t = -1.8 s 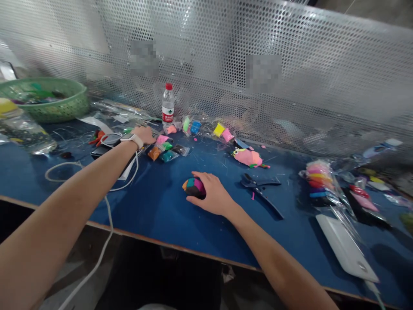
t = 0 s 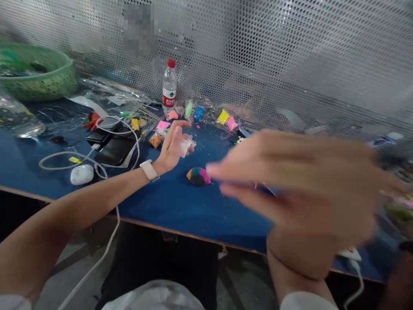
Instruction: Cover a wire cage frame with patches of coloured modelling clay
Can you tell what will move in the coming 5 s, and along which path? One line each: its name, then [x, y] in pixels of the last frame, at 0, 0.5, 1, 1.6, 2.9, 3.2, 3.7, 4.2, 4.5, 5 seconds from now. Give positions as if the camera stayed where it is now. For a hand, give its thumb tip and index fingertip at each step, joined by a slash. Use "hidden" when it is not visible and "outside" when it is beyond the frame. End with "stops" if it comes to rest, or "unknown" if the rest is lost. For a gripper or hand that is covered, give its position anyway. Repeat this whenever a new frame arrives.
small bag of white clay: [185, 146] [178, 150] [189, 137] [189, 144] [189, 143] [191, 145] [192, 146] [191, 144] [188, 142] [187, 143]
left hand: [180, 123]/[189, 128] [181, 134]/[189, 130] [186, 146]/[186, 135] [188, 153]/[184, 154] [183, 141]/[181, 145] [186, 142]/[185, 148] [187, 144]/[185, 150] [190, 143]/[187, 147] [187, 144]/[184, 148] [188, 149]/[186, 152]
right hand: [214, 178]/[194, 182] [184, 148]/[182, 151] [194, 137]/[194, 140] [191, 149]/[193, 155] [188, 150]/[186, 142] [191, 148]/[190, 143] [192, 149]/[189, 144] [194, 147]/[188, 141] [187, 151]/[186, 141] [184, 147]/[189, 151]

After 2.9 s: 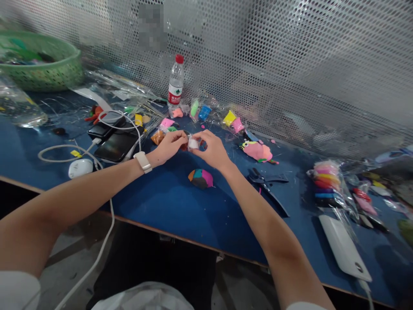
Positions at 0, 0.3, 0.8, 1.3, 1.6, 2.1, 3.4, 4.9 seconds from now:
left hand: [187, 140]/[185, 144] [190, 141]/[188, 147] [191, 144]/[189, 149] [195, 143]/[190, 146] [191, 143]/[188, 147] [192, 149]/[190, 151] [193, 149]/[197, 139] [196, 151]/[188, 143]
right hand: [191, 149]/[190, 141] [195, 148]/[195, 143] [196, 149]/[193, 143] [198, 146]/[192, 141] [190, 151]/[190, 140] [188, 147]/[193, 151] [200, 139]/[205, 139] [196, 149]/[196, 148]

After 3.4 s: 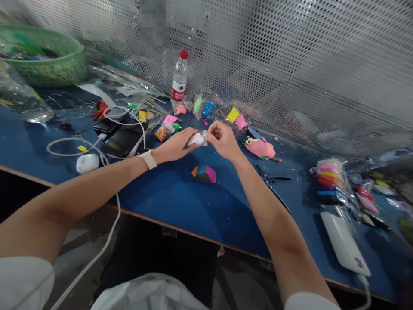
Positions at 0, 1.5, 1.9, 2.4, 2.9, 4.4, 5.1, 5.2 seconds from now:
small bag of white clay: [198, 139] [195, 143] [193, 137] [195, 138] [193, 138] stops
small piece of white clay: hidden hidden [220, 127] [213, 134] [209, 137] hidden [212, 139] [212, 140]
left hand: [197, 146]/[201, 136] [200, 148]/[192, 139] [194, 142]/[190, 134] [196, 144]/[192, 135] stops
right hand: [204, 136]/[209, 136] [200, 146]/[200, 145] [217, 126]/[218, 128] [205, 136]/[205, 135] [208, 127]/[211, 132] [210, 121]/[211, 132] [191, 137]/[192, 133] [190, 138]/[191, 136]

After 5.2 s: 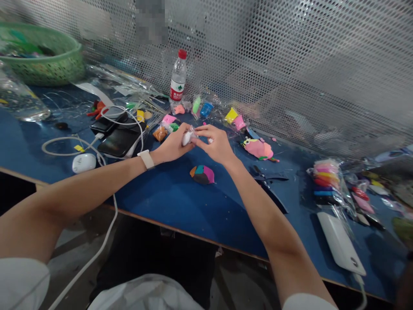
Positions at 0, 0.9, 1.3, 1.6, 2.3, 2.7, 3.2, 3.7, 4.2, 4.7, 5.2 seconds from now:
small bag of white clay: [188, 138] [191, 136] [199, 142] [200, 144] [202, 143] [201, 145] [202, 144] [200, 145] [199, 146] stops
small piece of white clay: [210, 140] [217, 136] [216, 137] [212, 139] [218, 136] [218, 137] [218, 136] [215, 137] [213, 138] stops
left hand: [193, 144]/[192, 133] [192, 137]/[184, 140] [192, 139]/[192, 139] [194, 141]/[192, 144] [192, 143]/[191, 145] [192, 144]/[191, 145] [195, 144]/[193, 144] [193, 143]/[192, 144] stops
right hand: [188, 138]/[189, 136] [194, 136]/[198, 135] [197, 136]/[197, 135] [197, 139]/[194, 129] [200, 138]/[201, 131] [202, 141]/[200, 132] [200, 139]/[201, 131] [197, 140]/[198, 131] stops

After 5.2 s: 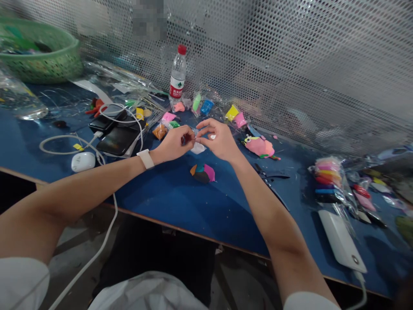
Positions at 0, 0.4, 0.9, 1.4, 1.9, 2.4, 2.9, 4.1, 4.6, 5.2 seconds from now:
multicoloured clay-covered cage: [203, 173] [203, 173] [203, 173] [203, 173] [203, 173] [203, 173] [203, 173] [205, 176] [204, 175] [213, 172]
small bag of white clay: [197, 146] [198, 145] [200, 144] [202, 141] [205, 141] [194, 144] stops
small piece of white clay: [212, 136] [215, 135] [218, 133] [222, 131] [226, 130] [213, 136] [201, 141] [202, 153] [202, 155] [201, 162]
left hand: [191, 141]/[190, 142] [191, 141]/[191, 141] [192, 141]/[191, 142] [192, 140]/[191, 141] [196, 140]/[191, 142] [195, 137]/[186, 141] [200, 145]/[200, 141] [203, 155]/[202, 157] [202, 157]/[201, 158] [205, 167]/[202, 163]
right hand: [195, 140]/[197, 129] [197, 138]/[200, 128] [199, 137]/[202, 126] [202, 135]/[206, 124] [205, 133]/[210, 123] [213, 116]/[217, 131] [198, 114]/[193, 118] [203, 182]/[198, 169] [203, 181]/[198, 169] [215, 180]/[209, 163]

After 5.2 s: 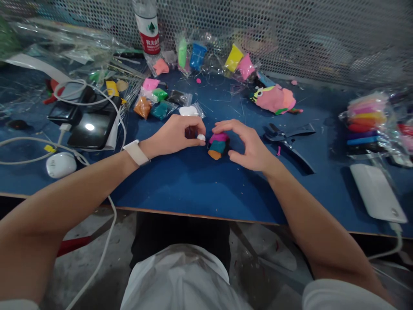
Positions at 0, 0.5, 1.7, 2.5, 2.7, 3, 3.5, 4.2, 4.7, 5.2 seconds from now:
multicoloured clay-covered cage: [218, 146] [224, 137] [216, 145] [216, 153] stops
small piece of white clay: [201, 137] [204, 126] [201, 132] [216, 135] [218, 138] [222, 143] [225, 133] [217, 135] stops
left hand: [207, 142]/[203, 137] [208, 130]/[207, 127] [213, 139]/[207, 134] [225, 139]/[222, 140] [225, 138]/[215, 144] [226, 141]/[215, 154] [229, 147]/[220, 144] [226, 142]/[213, 144] [225, 136]/[215, 137] [224, 138]/[216, 137]
right hand: [222, 155]/[211, 136] [219, 152]/[216, 121] [214, 158]/[207, 137] [218, 138]/[214, 131] [214, 143]/[212, 129] [214, 146]/[214, 135] [220, 138]/[219, 131] [218, 136]/[214, 136] [213, 139]/[215, 135] [209, 143]/[214, 140]

